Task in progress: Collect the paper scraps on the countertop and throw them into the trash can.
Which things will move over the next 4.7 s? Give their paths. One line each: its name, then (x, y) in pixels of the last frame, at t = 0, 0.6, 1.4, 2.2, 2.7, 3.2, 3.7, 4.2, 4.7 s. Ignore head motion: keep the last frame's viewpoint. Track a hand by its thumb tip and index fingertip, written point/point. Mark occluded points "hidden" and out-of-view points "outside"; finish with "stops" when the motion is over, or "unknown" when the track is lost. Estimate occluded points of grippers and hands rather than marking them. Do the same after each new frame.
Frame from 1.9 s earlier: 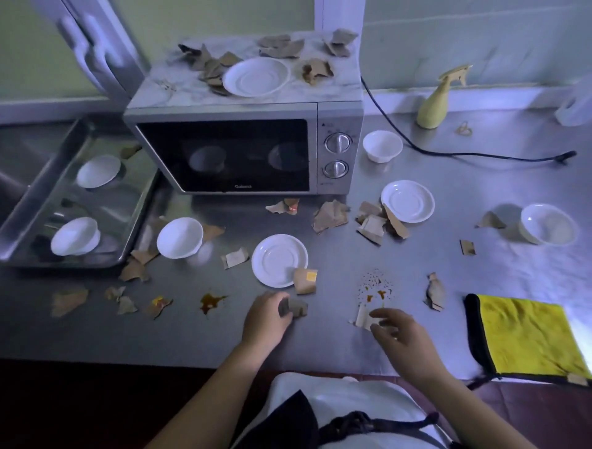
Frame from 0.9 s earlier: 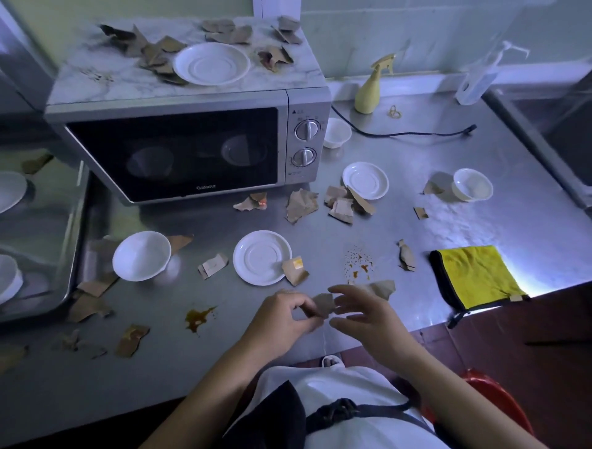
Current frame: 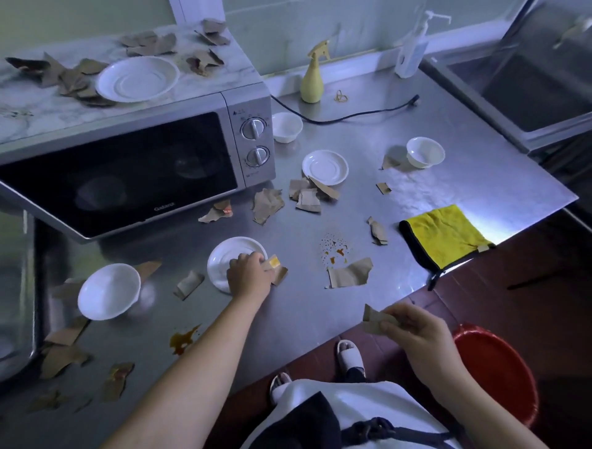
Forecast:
bunch of brown paper scraps: (377, 320) (378, 289) (430, 263) (444, 267) (393, 280) (352, 287) (309, 306) (291, 296) (325, 293)
paper scrap with yellow patch: (276, 270) (342, 276) hidden hidden hidden hidden hidden hidden hidden
wide brown paper scrap: (351, 273) (351, 273) (361, 272) (356, 264) (348, 275) (319, 275) hidden hidden hidden
left hand: (265, 266)/(263, 264) (324, 282)/(329, 274) (371, 282)/(358, 271) (359, 274)/(360, 273) (355, 280)/(348, 272) (324, 283)/(320, 279) (299, 304)/(287, 302) (283, 291)/(281, 276) (319, 291)/(318, 282)
right hand: (380, 327)/(381, 320) (381, 290)/(389, 288) (431, 269)/(436, 259) (446, 269)/(456, 263) (401, 280)/(408, 273) (354, 280)/(346, 273) (306, 298)/(301, 296) (301, 295)/(299, 290) (336, 289)/(335, 284)

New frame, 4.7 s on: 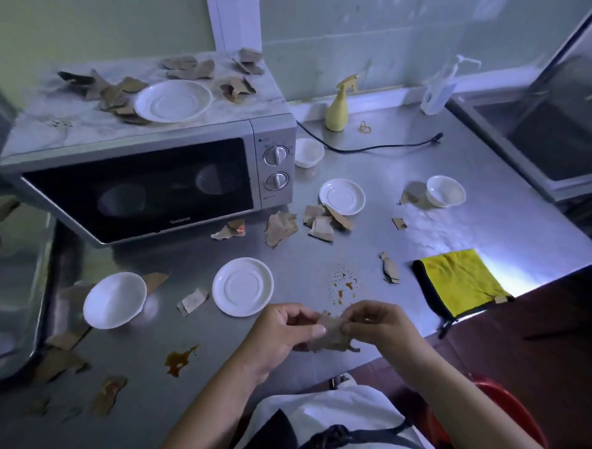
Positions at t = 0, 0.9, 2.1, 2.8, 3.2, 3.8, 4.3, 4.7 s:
bunch of brown paper scraps: (331, 334) (356, 309) (303, 325) (311, 335) (332, 323) (358, 288) (376, 278) (380, 273)
narrow brown paper scrap: (389, 268) (391, 268) (398, 305) (324, 315) hidden hidden hidden hidden
left hand: (325, 331)/(325, 322) (349, 309)/(349, 303) (298, 325)/(298, 322) (303, 330)/(310, 323) (329, 319)/(332, 315) (350, 293)/(353, 283) (369, 285)/(374, 273) (377, 280)/(378, 271)
right hand: (343, 331)/(342, 325) (394, 258)/(404, 266) (402, 304)/(397, 304) (322, 331)/(322, 327) (334, 323)/(340, 314) (417, 245)/(416, 239) (396, 219)/(395, 219) (409, 228)/(407, 223)

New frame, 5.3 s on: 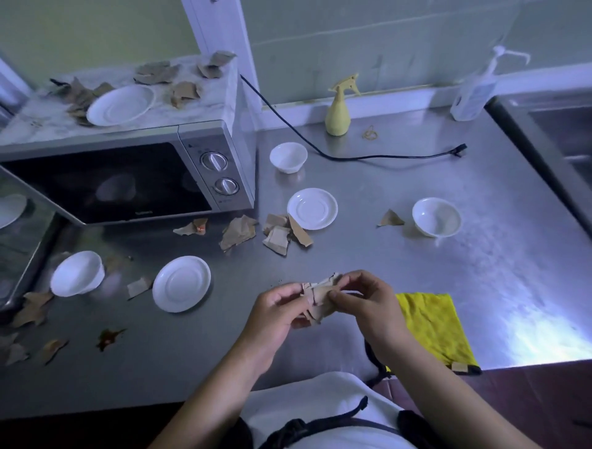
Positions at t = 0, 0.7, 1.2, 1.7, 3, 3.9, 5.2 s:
bunch of brown paper scraps: (319, 298) (235, 334) (230, 326) (290, 300) (143, 306) (135, 325) (45, 363)
long pointed paper scrap: (300, 232) (301, 233) (301, 230) (287, 300) hidden hidden hidden
pale rectangular paper scrap: (139, 287) (139, 287) (139, 287) (139, 287) (139, 287) (83, 316) (64, 362)
left hand: (311, 300)/(319, 294) (227, 341)/(226, 334) (226, 334)/(222, 325) (289, 306)/(289, 290) (98, 313)/(96, 308) (58, 321)/(64, 313) (47, 359)/(51, 338)
right hand: (332, 298)/(337, 292) (308, 237)/(317, 236) (306, 239)/(302, 240) (302, 301)/(307, 303) (150, 312)/(149, 305) (140, 329)/(143, 317) (52, 370)/(54, 358)

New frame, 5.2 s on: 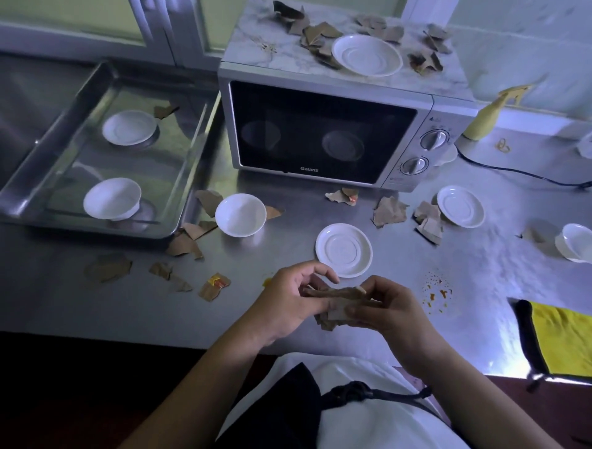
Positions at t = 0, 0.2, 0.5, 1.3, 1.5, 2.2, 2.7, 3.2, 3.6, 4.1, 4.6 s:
bunch of brown paper scraps: (338, 306) (334, 298) (329, 294) (342, 287) (350, 285) (455, 288) (546, 303) (563, 295) (534, 277) (529, 281) (543, 283)
orange-stained paper scrap: (215, 286) (215, 286) (215, 284) (306, 284) (340, 290) hidden hidden hidden hidden hidden hidden
pale folded paper scrap: (430, 230) (430, 230) (430, 230) (430, 230) (430, 230) (430, 230) (431, 228) (456, 232) hidden hidden hidden
left hand: (343, 303)/(339, 283) (301, 285)/(300, 273) (214, 288)/(199, 286) (298, 284)/(294, 276) (335, 287)/(334, 280) (461, 283)/(454, 266) (440, 235)/(422, 228) (452, 235)/(458, 231) (525, 279)/(534, 280) (516, 294)/(518, 291) (484, 254)/(484, 251)
right hand: (344, 315)/(356, 304) (342, 307)/(347, 297) (338, 302)/(339, 289) (351, 291)/(350, 284) (350, 289)/(349, 283) (460, 300)/(463, 292) (551, 317)/(557, 307) (560, 305)/(582, 298) (528, 286)/(535, 275) (550, 284)/(523, 272) (540, 292)/(560, 283)

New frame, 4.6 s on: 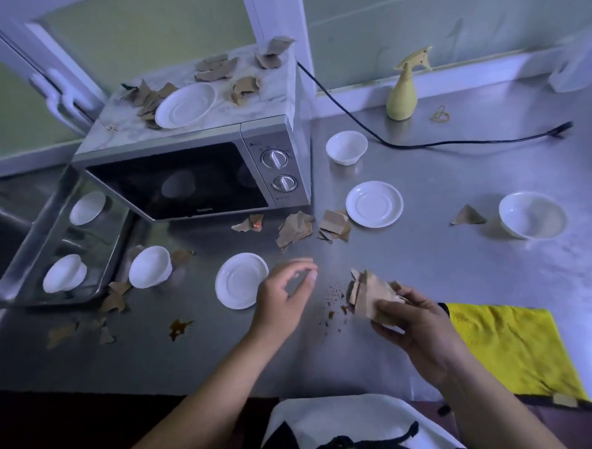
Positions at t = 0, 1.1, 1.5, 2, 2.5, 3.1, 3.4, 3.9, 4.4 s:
bunch of brown paper scraps: (374, 297) (428, 293) (409, 292) (370, 308) (365, 318) (403, 321) (380, 336) (346, 345) (322, 332)
large brown paper scrap: (295, 229) (310, 261) (315, 291) (316, 278) (316, 278) (313, 284) (311, 287) (302, 288) (265, 309)
thin tan paper scrap: hidden (320, 250) (310, 269) (338, 301) (340, 304) hidden hidden hidden hidden
left hand: (310, 274)/(315, 270) (308, 276)/(314, 262) (297, 282)/(300, 289) (348, 308)/(354, 295) (350, 312)/(357, 298) (316, 295)/(313, 288) (309, 294)/(312, 277) (304, 286)/(300, 282) (279, 319)/(289, 309)
right hand: (375, 307)/(388, 296) (431, 307)/(442, 293) (413, 302)/(417, 288) (371, 311)/(362, 296) (366, 316)/(356, 305) (409, 328)/(413, 311) (383, 345)/(390, 327) (351, 354)/(358, 337) (325, 338)/(329, 318)

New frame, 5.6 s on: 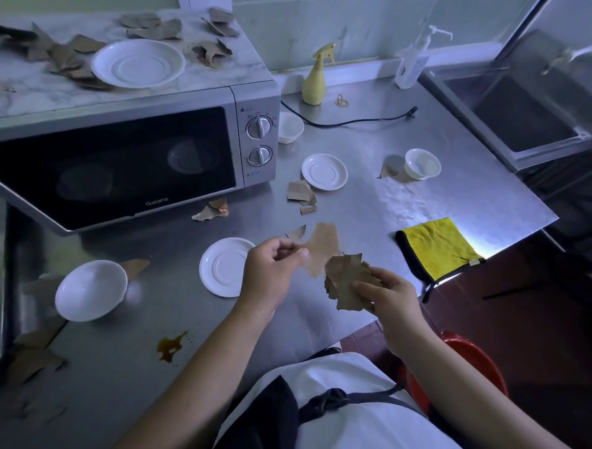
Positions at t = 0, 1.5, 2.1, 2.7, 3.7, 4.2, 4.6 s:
bunch of brown paper scraps: (350, 280) (405, 261) (389, 230) (356, 245) (227, 312) (219, 339) (184, 362)
small triangular paper scrap: (297, 232) (298, 231) (323, 228) (349, 241) hidden hidden hidden
small dark paper scrap: (139, 339) (139, 339) (139, 339) (139, 339) outside outside outside
left hand: (305, 251)/(303, 248) (299, 234)/(289, 223) (319, 227)/(320, 223) (351, 247)/(355, 241) (24, 413)/(3, 414) (10, 422)/(9, 421) (21, 408)/(21, 406)
right hand: (355, 290)/(352, 274) (409, 267)/(409, 253) (392, 232)/(389, 220) (355, 248)/(346, 244) (236, 314)/(224, 307) (224, 344)/(215, 331) (190, 365)/(180, 348)

